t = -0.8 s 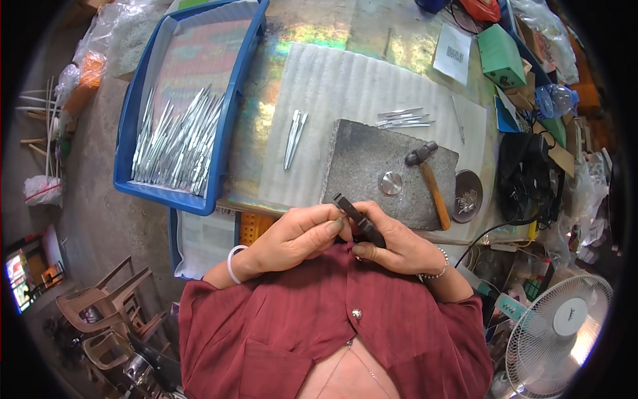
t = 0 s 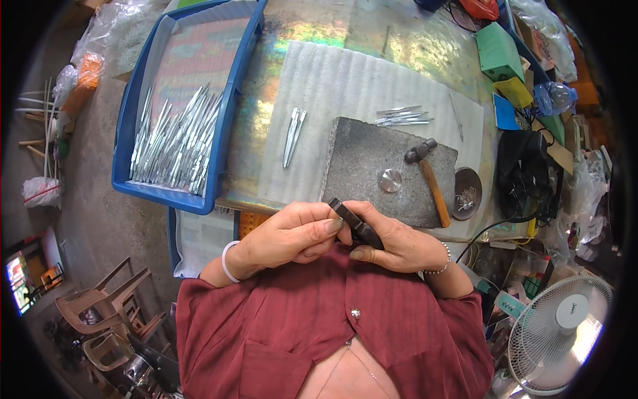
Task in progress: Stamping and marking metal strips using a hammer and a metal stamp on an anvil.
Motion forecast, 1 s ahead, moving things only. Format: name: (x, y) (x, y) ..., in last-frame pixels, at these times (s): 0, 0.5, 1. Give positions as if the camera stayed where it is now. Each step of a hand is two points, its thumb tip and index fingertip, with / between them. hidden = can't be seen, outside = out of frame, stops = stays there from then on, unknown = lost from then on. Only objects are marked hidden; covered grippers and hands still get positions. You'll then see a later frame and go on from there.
black pliers: (356, 223) (354, 221) (353, 55)
small metal pin: (339, 218) (330, 215) (259, 158)
left hand: (336, 219)/(345, 241) (332, 216)/(340, 237) (263, 162)/(273, 167)
right hand: (354, 257)/(341, 209) (360, 246)/(354, 207) (338, 32)/(343, 16)

